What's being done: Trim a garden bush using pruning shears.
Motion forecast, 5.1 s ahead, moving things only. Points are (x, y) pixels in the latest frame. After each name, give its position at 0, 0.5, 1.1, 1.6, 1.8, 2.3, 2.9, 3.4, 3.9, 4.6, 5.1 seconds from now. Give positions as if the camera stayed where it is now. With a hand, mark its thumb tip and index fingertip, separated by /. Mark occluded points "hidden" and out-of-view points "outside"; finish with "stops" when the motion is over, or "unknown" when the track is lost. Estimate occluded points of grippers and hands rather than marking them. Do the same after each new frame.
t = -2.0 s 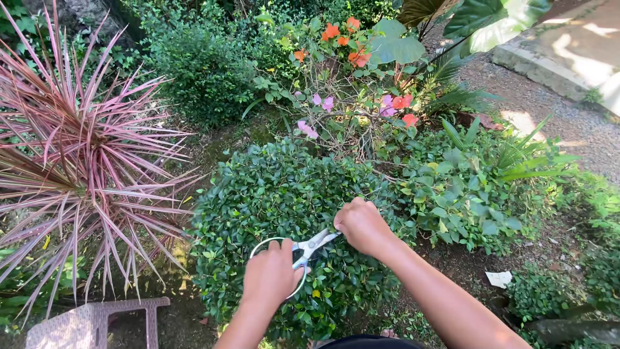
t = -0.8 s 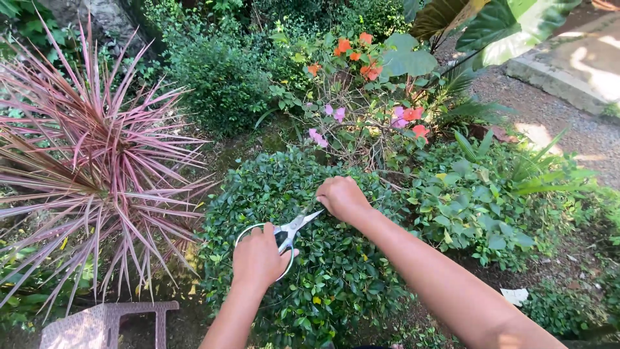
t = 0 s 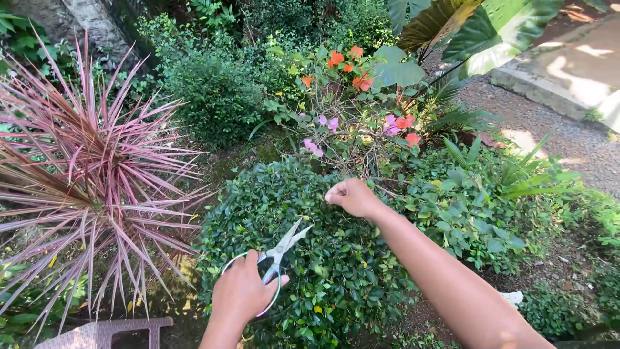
metal pruning scissors: (277, 253) (260, 254) (281, 241) (268, 250) (247, 260) (248, 276) (248, 276) (273, 251) (244, 272) (260, 298) (276, 288)
left hand: (287, 279)/(253, 262) (269, 279)/(238, 260) (286, 265)/(261, 246) (277, 268)/(251, 260) (258, 283)/(228, 280) (254, 303)/(225, 280) (255, 302)/(225, 283) (275, 271)/(254, 263) (259, 293)/(229, 290) (267, 328)/(238, 310) (280, 309)/(262, 304)
right hand: (327, 198)/(328, 198) (341, 193)/(342, 185) (307, 216)/(310, 217) (326, 194)/(325, 195) (503, 147)/(500, 133) (291, 257)/(288, 247) (292, 221)/(292, 219) (295, 216)/(297, 214) (423, 156)/(408, 143) (309, 266)/(303, 258) (304, 259)/(302, 254)

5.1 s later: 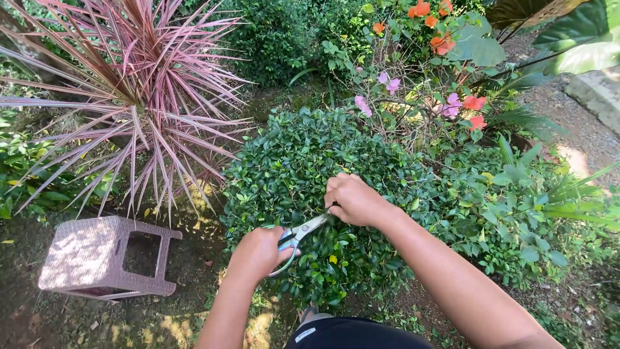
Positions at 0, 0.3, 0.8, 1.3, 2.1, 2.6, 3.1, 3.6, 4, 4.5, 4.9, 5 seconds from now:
metal pruning scissors: (297, 233) (283, 237) (284, 244) (276, 190) (287, 188) (300, 182) (294, 188) (269, 188) (286, 181) (270, 187) (301, 164) (297, 165)
left hand: (297, 252)/(280, 242) (287, 260)/(265, 246) (286, 271)/(263, 249) (279, 214)/(254, 193) (287, 210)/(270, 191) (300, 202)/(282, 183) (294, 207)/(278, 193) (277, 213)/(249, 196) (286, 199)/(269, 189) (275, 210)/(250, 188) (298, 182)/(284, 167) (293, 183)/(278, 165)
right hand: (331, 214)/(331, 208) (352, 184)/(350, 182) (364, 212)/(364, 208) (343, 171)/(341, 163) (323, 167)/(323, 167) (323, 159)/(325, 157) (335, 165)/(334, 161) (312, 165)/(313, 159) (320, 154)/(323, 152) (331, 154)/(337, 154) (335, 151)/(338, 150) (339, 150)/(342, 149)

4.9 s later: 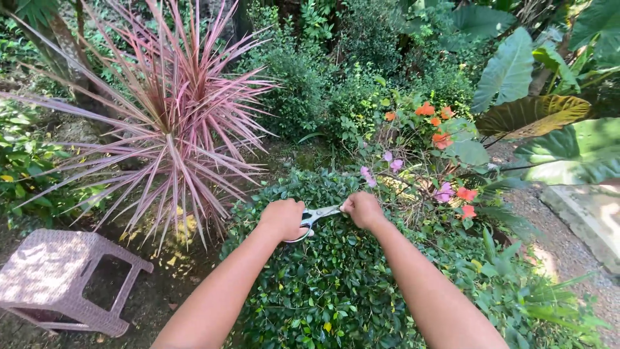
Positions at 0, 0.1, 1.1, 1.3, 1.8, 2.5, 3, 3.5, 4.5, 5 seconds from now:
metal pruning scissors: (313, 215) (310, 215) (293, 223) (280, 221) (248, 239) (274, 225) (252, 231) (275, 240) (318, 236) (302, 236)
left hand: (306, 232)/(296, 215) (303, 232)/(292, 212) (291, 236)/(278, 227) (285, 241)/(264, 228) (249, 261)/(228, 242) (270, 241)/(253, 229) (252, 246)/(235, 237) (272, 265)/(249, 242) (312, 248)/(302, 237) (297, 258)/(279, 232)
right hand: (342, 209)/(345, 209) (347, 209)/(349, 209) (450, 171)/(444, 171) (543, 193)/(537, 192) (311, 229)/(310, 221) (303, 210)/(304, 210) (389, 178)/(385, 178) (337, 235)/(336, 223) (353, 228)/(351, 226) (397, 238)/(394, 234)

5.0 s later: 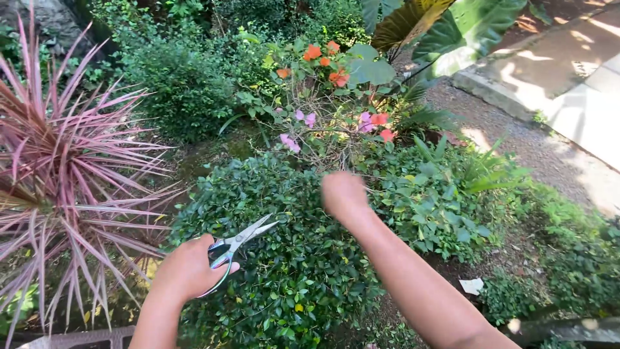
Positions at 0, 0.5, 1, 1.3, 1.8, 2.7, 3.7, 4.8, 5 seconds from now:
metal pruning scissors: (233, 243) (232, 255) (246, 248) (248, 247) (254, 239) (264, 274) (273, 290) outside outside
left hand: (236, 268)/(208, 251) (236, 279)/(210, 260) (246, 271)/(232, 252) (247, 272)/(228, 250) (251, 253)/(240, 242) (253, 301)/(245, 265) (272, 316)/(254, 295) outside outside
right hand: (327, 197)/(323, 194) (285, 232)/(280, 220) (286, 232)/(286, 229) (289, 223)/(286, 224) (293, 223)/(294, 222) (326, 272)/(329, 268) (358, 277)/(362, 279) (326, 345)/outside outside

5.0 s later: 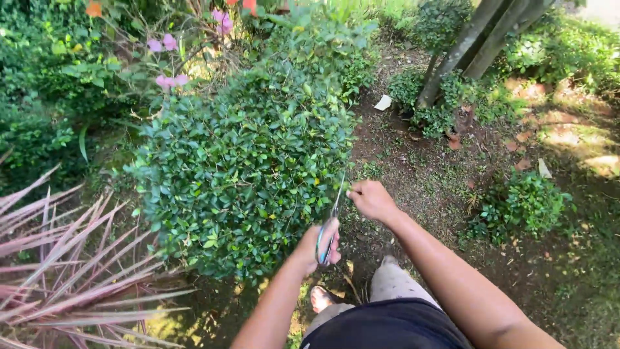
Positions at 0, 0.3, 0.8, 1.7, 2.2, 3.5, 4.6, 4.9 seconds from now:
metal pruning scissors: (333, 215) (317, 231) (308, 241) (305, 221) (309, 216) (286, 274) (292, 246) (301, 236)
left hand: (336, 220)/(336, 238) (320, 237)/(322, 255) (303, 246)/(314, 263) (307, 227)/(305, 245) (307, 214)/(312, 236) (286, 273)/(284, 294) (284, 240)/(293, 270) (295, 229)/(303, 258)
right hand: (347, 193)/(356, 198) (371, 201)/(377, 206) (328, 202)/(333, 194) (338, 206)/(341, 206) (331, 198)/(331, 204) (311, 257)/(310, 263) (318, 203)/(323, 203) (328, 205)/(331, 208)

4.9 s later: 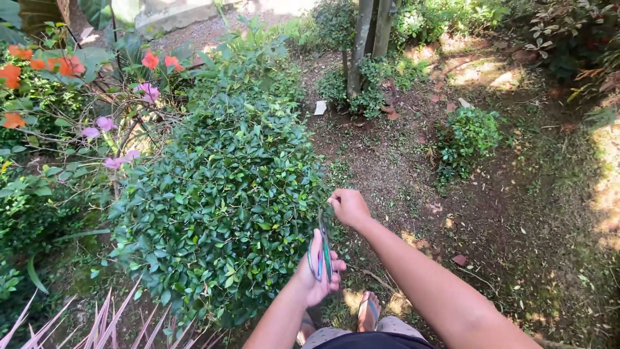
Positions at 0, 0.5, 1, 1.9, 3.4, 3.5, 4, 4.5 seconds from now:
metal pruning scissors: (322, 236) (322, 228) (325, 222) (329, 224) (328, 227) (329, 228) (319, 259) (293, 234)
left hand: (312, 231)/(333, 256) (312, 227)/(331, 252) (323, 221)/(337, 242) (325, 216)/(336, 240) (322, 219)/(338, 241) (327, 220)/(339, 240) (312, 264)/(328, 284) (278, 241)/(306, 258)
right hand: (329, 199)/(333, 201) (335, 202)/(337, 204) (333, 203)/(335, 204) (334, 198)/(338, 197) (334, 203)/(335, 202) (333, 205)/(334, 203) (317, 203)/(321, 199) (296, 199)/(297, 197)

